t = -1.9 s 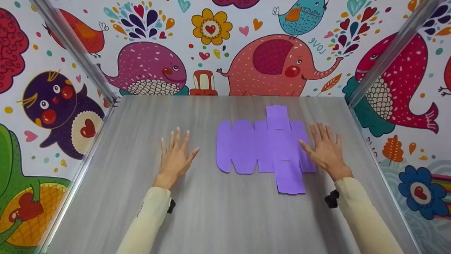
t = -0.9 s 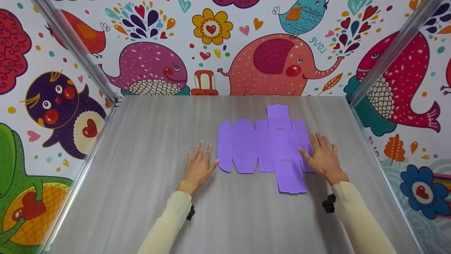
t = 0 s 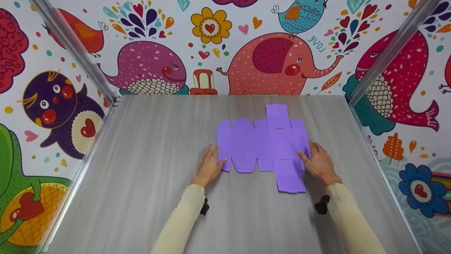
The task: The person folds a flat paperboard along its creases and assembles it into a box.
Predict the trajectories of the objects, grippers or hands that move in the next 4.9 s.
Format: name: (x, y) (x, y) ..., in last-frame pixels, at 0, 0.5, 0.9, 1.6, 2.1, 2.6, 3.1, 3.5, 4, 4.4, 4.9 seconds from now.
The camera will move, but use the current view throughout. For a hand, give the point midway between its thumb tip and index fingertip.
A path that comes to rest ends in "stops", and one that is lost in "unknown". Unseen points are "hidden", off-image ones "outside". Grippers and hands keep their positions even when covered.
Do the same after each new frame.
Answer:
purple paperboard box blank: (266, 146) (266, 146) (267, 146) (266, 146) (267, 148) (267, 148) (266, 144) (264, 140) (261, 139) (256, 138) (251, 138)
left hand: (221, 156) (223, 155) (222, 160) (223, 160) (221, 158) (219, 158) (221, 163) (223, 166) (230, 174) (234, 184) (242, 191)
right hand: (305, 150) (307, 153) (308, 157) (308, 157) (311, 155) (311, 148) (309, 137) (306, 128) (298, 118) (290, 113) (281, 108)

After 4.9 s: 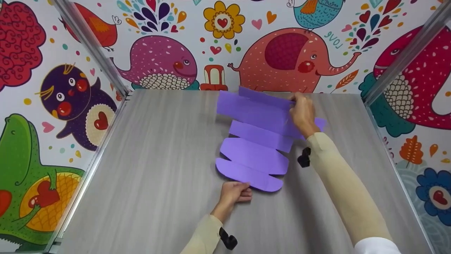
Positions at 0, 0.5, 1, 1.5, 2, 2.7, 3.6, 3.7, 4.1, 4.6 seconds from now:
left hand: (250, 189) (257, 190) (257, 191) (256, 193) (257, 176) (257, 163) (251, 159) (251, 160) (251, 160) (251, 153)
right hand: (293, 106) (285, 107) (278, 107) (277, 106) (277, 107) (277, 109) (278, 112) (278, 114) (276, 116) (274, 122)

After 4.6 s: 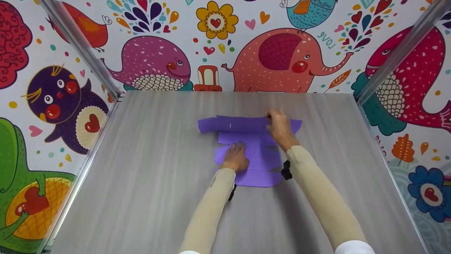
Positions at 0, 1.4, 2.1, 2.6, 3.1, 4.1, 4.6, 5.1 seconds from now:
left hand: (246, 154) (247, 155) (247, 156) (248, 155) (247, 156) (229, 138) stops
right hand: (269, 123) (264, 127) (264, 131) (257, 133) stops

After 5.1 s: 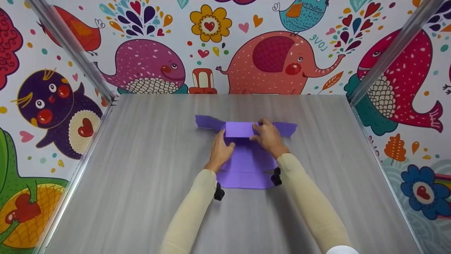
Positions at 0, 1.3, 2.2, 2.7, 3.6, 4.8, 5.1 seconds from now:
left hand: (227, 139) (217, 141) (216, 143) (222, 141) (226, 143) (240, 130) (240, 130)

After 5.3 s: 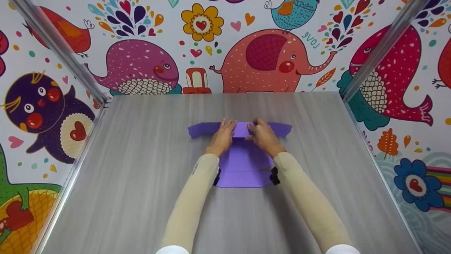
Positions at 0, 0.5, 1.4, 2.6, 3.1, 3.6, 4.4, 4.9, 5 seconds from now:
right hand: (246, 134) (247, 133) (267, 134) (256, 141) (267, 143) (270, 144) (262, 140) (259, 141) (259, 141)

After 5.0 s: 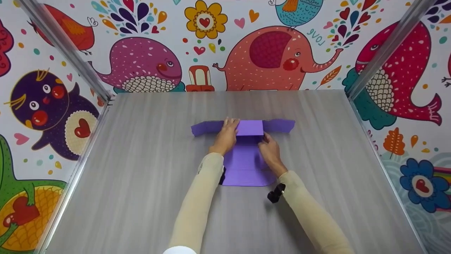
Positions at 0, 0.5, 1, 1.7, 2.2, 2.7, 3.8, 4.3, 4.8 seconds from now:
right hand: (262, 140) (263, 139) (260, 130) (241, 129) (242, 130) (243, 130) (246, 131) stops

